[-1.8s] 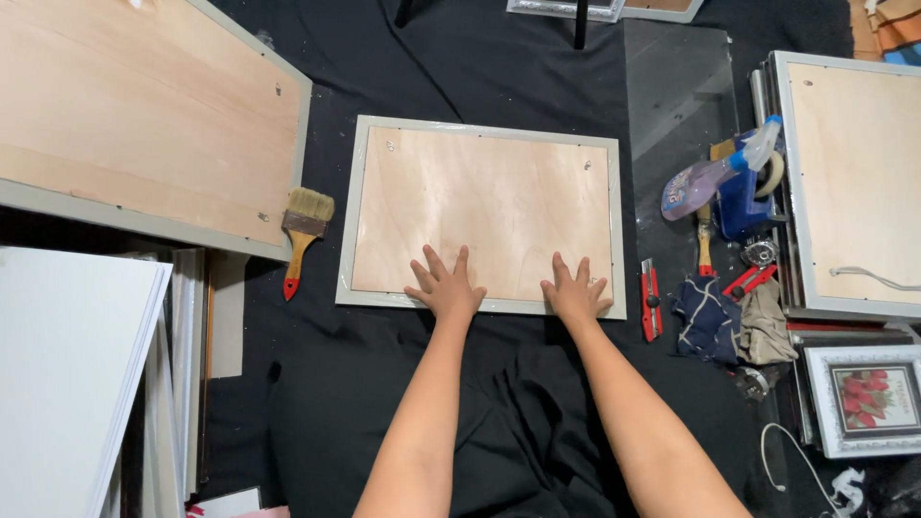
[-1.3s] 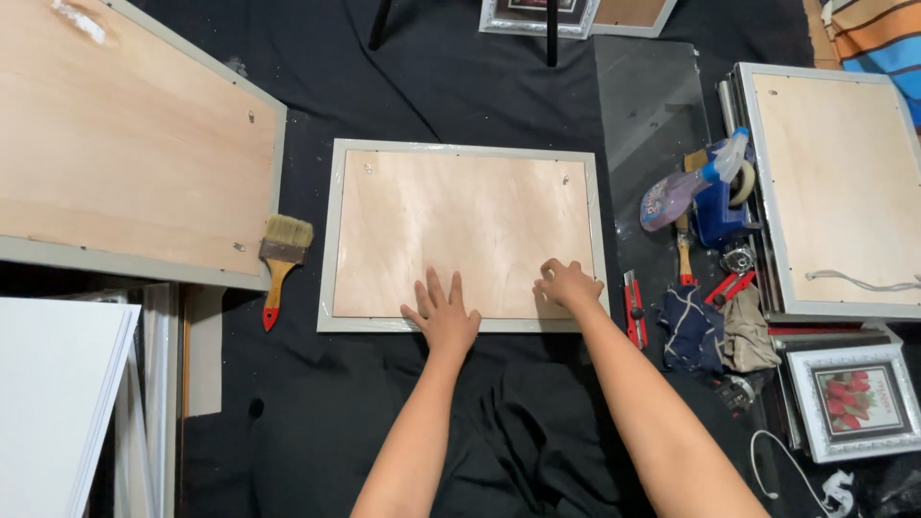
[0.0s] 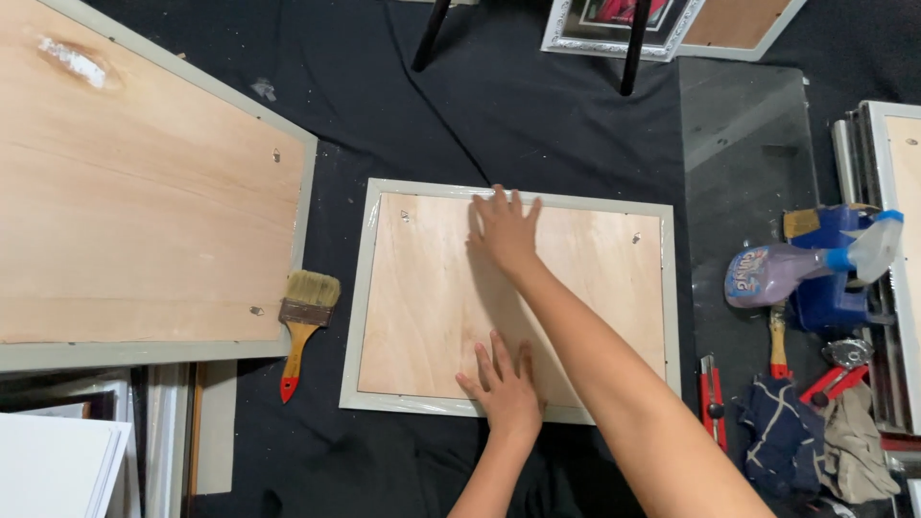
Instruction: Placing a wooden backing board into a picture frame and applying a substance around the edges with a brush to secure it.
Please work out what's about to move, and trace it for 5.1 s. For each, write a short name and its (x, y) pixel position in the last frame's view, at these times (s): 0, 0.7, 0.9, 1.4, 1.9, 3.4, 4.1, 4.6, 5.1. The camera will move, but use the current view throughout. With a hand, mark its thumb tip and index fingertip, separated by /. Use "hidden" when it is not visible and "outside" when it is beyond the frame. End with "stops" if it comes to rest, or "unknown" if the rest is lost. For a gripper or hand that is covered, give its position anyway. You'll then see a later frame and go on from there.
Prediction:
wide paintbrush with yellow and red handle: (302, 324) (302, 324) (302, 324) (302, 324) (306, 328) (659, 411) (511, 405) (416, 399) (417, 409)
left hand: (540, 404)/(524, 342) (537, 406)/(523, 347) (543, 402)/(525, 347) (455, 380)/(441, 351) (351, 361)/(332, 345) (394, 379)/(396, 376) (332, 355)/(344, 348) (298, 355)/(314, 349) (302, 353)/(316, 349)
right hand: (472, 234)/(476, 197) (484, 261)/(487, 248) (569, 359)/(569, 339) (584, 417)/(576, 373) (678, 401)/(676, 382) (644, 395)/(659, 400) (514, 397)/(521, 385) (418, 387)/(428, 385) (408, 409)/(415, 404)

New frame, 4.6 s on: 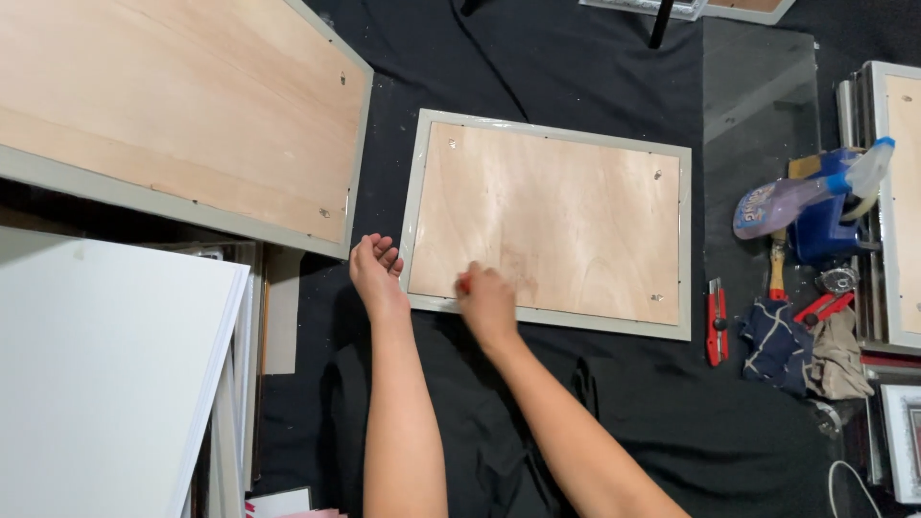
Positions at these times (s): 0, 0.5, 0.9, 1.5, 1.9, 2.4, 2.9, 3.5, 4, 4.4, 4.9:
wide paintbrush with yellow and red handle: (465, 283) (467, 286) (633, 258) (706, 192) (690, 248) (723, 228) (728, 145) (687, 151) (579, 128) (427, 114) (450, 85)
left hand: (366, 238)/(377, 237) (369, 237)/(378, 238) (441, 241)/(433, 242) (549, 298)/(529, 257) (552, 297)/(532, 257) (552, 298)/(532, 258) (552, 298)/(533, 257) (552, 295)/(532, 255) (548, 298)/(531, 256) stops
right hand: (461, 282)/(469, 283) (454, 297)/(461, 292) (624, 265)/(635, 254) (706, 176)/(712, 179) (674, 242)/(670, 239) (706, 220)/(715, 228) (728, 130)/(738, 144) (681, 161)/(686, 149) (574, 138)/(578, 128) (423, 120)/(427, 111) (454, 79)/(456, 87)

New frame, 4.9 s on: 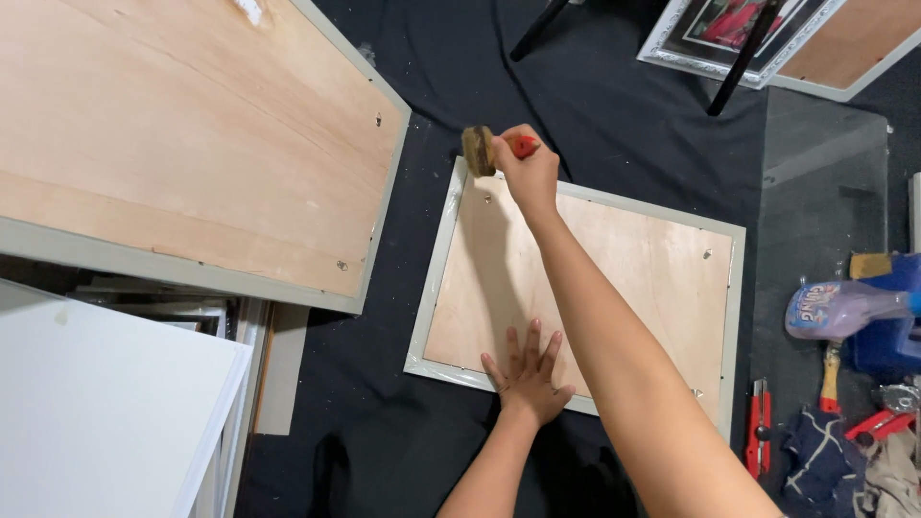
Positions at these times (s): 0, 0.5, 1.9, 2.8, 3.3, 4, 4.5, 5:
wide paintbrush with yellow and red handle: (494, 150) (480, 241) (580, 356) (785, 364) (502, 270) (743, 291) (649, 216) (493, 167)
left hand: (571, 385)/(556, 332) (524, 358)/(515, 356) (399, 303)/(401, 295) (445, 299)/(428, 290) (439, 288)/(424, 279) (447, 291)/(429, 280) stops
right hand: (499, 143)/(500, 151) (484, 239)/(485, 243) (581, 351)/(589, 358) (799, 346)/(797, 356) (499, 263)/(507, 273) (768, 277)/(768, 280) (650, 211)/(655, 218) (497, 150)/(498, 155)

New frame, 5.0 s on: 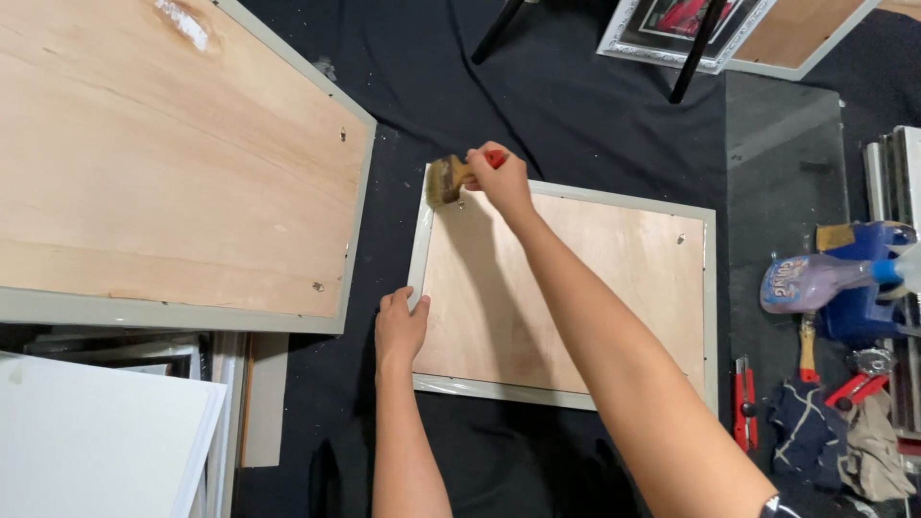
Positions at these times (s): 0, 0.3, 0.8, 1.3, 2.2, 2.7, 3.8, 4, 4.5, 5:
wide paintbrush with yellow and red handle: (460, 174) (602, 194) (702, 208) (425, 199) (685, 261) (419, 265) (556, 328) (435, 329) (539, 383) (770, 410)
left hand: (425, 297)/(411, 292) (424, 299)/(410, 293) (425, 296)/(410, 291) (423, 297)/(409, 292) (429, 296)/(410, 292) (375, 281)/(365, 278) (383, 296)/(380, 291) (351, 298)/(357, 295) (371, 306)/(374, 305) (389, 341)/(390, 330)
right hand: (463, 158)/(465, 162) (617, 178)/(613, 181) (703, 198)/(708, 207) (433, 181)/(436, 191) (681, 255)/(685, 264) (432, 246)/(431, 255) (552, 326)/(558, 329) (425, 330)/(434, 332) (545, 370)/(546, 371) (770, 396)/(771, 408)

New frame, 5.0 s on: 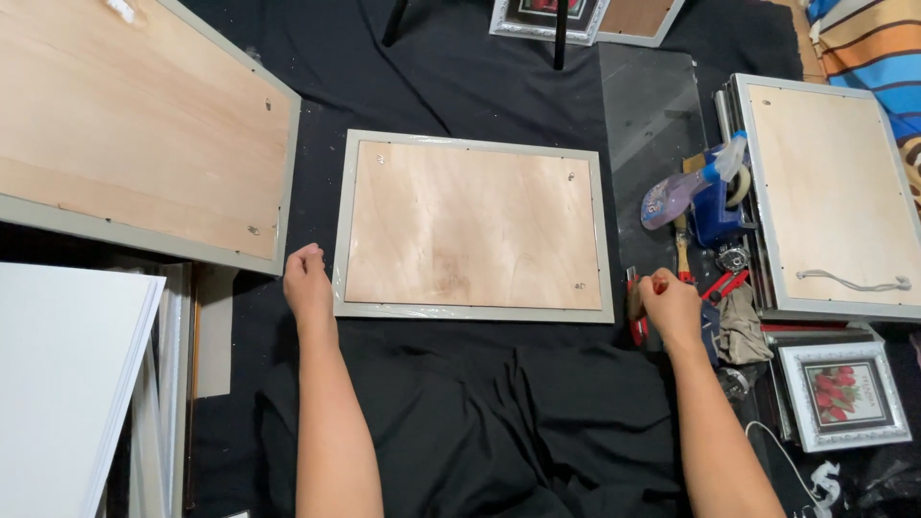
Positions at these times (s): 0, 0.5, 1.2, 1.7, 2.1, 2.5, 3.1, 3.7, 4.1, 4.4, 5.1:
wide paintbrush with yellow and red handle: (646, 292) (394, 281) (598, 257) (463, 226) (370, 212) (565, 207) (393, 174) (489, 149) (597, 160) (590, 230) (429, 304)
left hand: (315, 254)/(318, 249) (290, 259)/(295, 252) (334, 246)/(333, 246) (337, 239)/(333, 241) (337, 242)/(327, 241) (350, 245)/(337, 245) (384, 246)/(360, 228) (415, 286)/(386, 237) (419, 285)/(391, 240) (435, 302)/(412, 264) (316, 291)/(316, 287)
right hand: (643, 280)/(648, 292) (384, 281)/(392, 284) (599, 245)/(604, 248) (458, 223)/(466, 229) (378, 197)/(379, 203) (569, 192)/(573, 195) (388, 177)/(399, 180) (498, 135)/(499, 136) (593, 165)/(597, 155) (586, 244)/(584, 232) (411, 315)/(424, 308)

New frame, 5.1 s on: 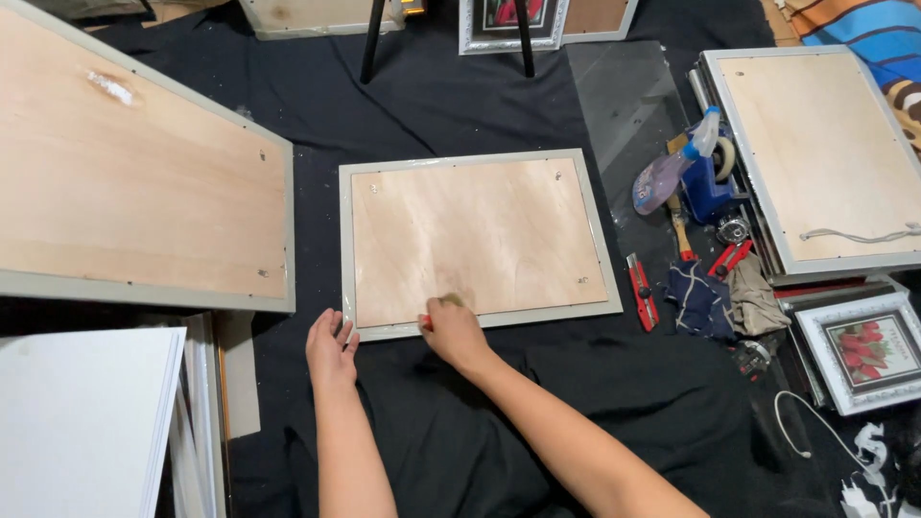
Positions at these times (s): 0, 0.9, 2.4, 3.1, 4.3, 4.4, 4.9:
wide paintbrush with yellow and red handle: (437, 312) (379, 313) (363, 234) (566, 166) (596, 158) (613, 142) (594, 193)
left hand: (329, 315)/(329, 311) (307, 308)/(313, 305) (353, 284)/(350, 287) (369, 279)/(337, 281) (369, 279)/(341, 279) (370, 280)/(342, 280) (371, 286)/(342, 285)
right hand: (422, 325)/(433, 317) (366, 314)/(374, 312) (366, 222)/(367, 224) (560, 160)/(569, 165) (603, 139)/(608, 142) (610, 128)/(615, 133) (596, 190)/(596, 190)

